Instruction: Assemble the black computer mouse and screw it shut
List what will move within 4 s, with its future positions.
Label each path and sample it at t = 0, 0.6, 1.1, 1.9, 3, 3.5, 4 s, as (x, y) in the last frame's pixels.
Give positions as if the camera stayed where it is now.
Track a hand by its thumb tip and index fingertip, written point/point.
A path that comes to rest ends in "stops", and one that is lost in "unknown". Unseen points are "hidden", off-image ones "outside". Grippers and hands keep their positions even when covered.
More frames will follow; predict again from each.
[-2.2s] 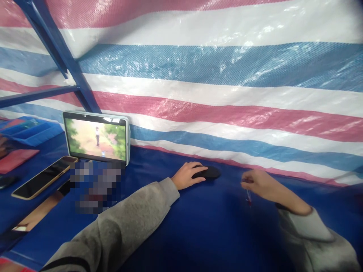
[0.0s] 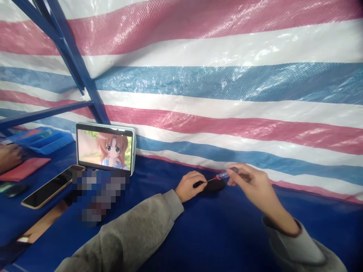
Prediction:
small red and blue screwdriver: (219, 177) (219, 177) (219, 179) (240, 170) (235, 177) stops
left hand: (208, 184)/(208, 184) (208, 184)/(208, 184) (209, 186)/(209, 186) (209, 191)/(215, 183) (210, 192)/(216, 184) stops
right hand: (228, 172)/(228, 172) (228, 172)/(227, 174) (221, 178)/(221, 178) (239, 165)/(241, 168) (233, 170)/(235, 173) (235, 170)/(233, 171) (239, 170)/(236, 171)

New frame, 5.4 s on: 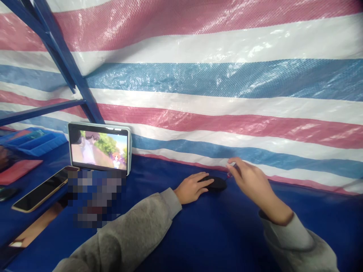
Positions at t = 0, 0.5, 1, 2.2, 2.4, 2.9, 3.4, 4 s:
right hand: (229, 166)/(228, 164) (234, 167)/(228, 163) (231, 166)/(232, 169) (233, 171)/(227, 167) (233, 171)/(227, 168) (231, 170)/(226, 169) (229, 170)/(227, 171) (235, 170)/(231, 168)

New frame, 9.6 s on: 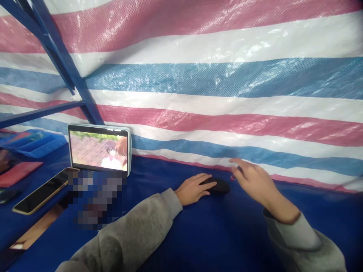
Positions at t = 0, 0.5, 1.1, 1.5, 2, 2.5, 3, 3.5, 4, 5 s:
right hand: (233, 167)/(229, 162) (236, 169)/(232, 169) (233, 167)/(230, 166) (231, 167)/(228, 164) (230, 166)/(228, 164) (232, 167)/(229, 164) (229, 167)/(230, 168) (234, 166)/(230, 162) (231, 166)/(233, 168) (230, 166)/(229, 163)

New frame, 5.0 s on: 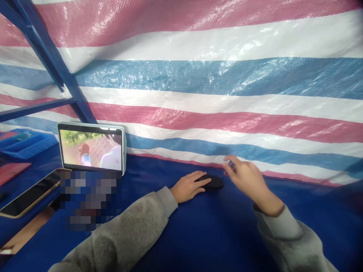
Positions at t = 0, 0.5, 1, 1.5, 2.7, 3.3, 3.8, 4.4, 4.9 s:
small red and blue screwdriver: (227, 171) (227, 171) (226, 171) (227, 171) (216, 192) (219, 207) stops
left hand: (205, 190)/(211, 180) (205, 190)/(211, 180) (205, 190)/(211, 180) (205, 190)/(211, 180) (200, 176)/(203, 172) (199, 177)/(202, 174) stops
right hand: (225, 164)/(224, 161) (227, 163)/(225, 160) (224, 163)/(224, 161) (229, 164)/(224, 158) (222, 177)/(220, 175) (212, 182)/(210, 173) stops

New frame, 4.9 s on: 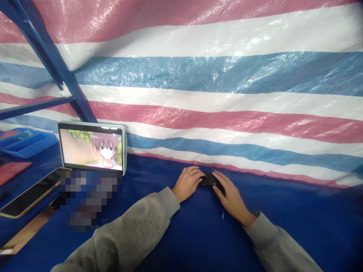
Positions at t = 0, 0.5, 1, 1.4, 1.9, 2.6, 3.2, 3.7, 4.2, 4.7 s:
small red and blue screwdriver: (223, 212) (223, 212) (223, 212) (223, 212) (223, 212) (225, 201) (226, 160) (226, 163) stops
left hand: (202, 178)/(206, 176) (201, 178)/(204, 178) (204, 180)/(207, 175) (208, 189)/(208, 174) (206, 180)/(206, 170) (206, 183)/(211, 174) (204, 182)/(210, 174) (204, 183)/(211, 175) stops
right hand: (215, 186)/(212, 173) (214, 186)/(211, 173) (214, 186)/(211, 173) (214, 186)/(211, 173) (219, 183)/(218, 170) (224, 183)/(227, 180) (224, 154)/(222, 148) (224, 160)/(220, 153) (225, 162)/(220, 155) (228, 162)/(221, 154)

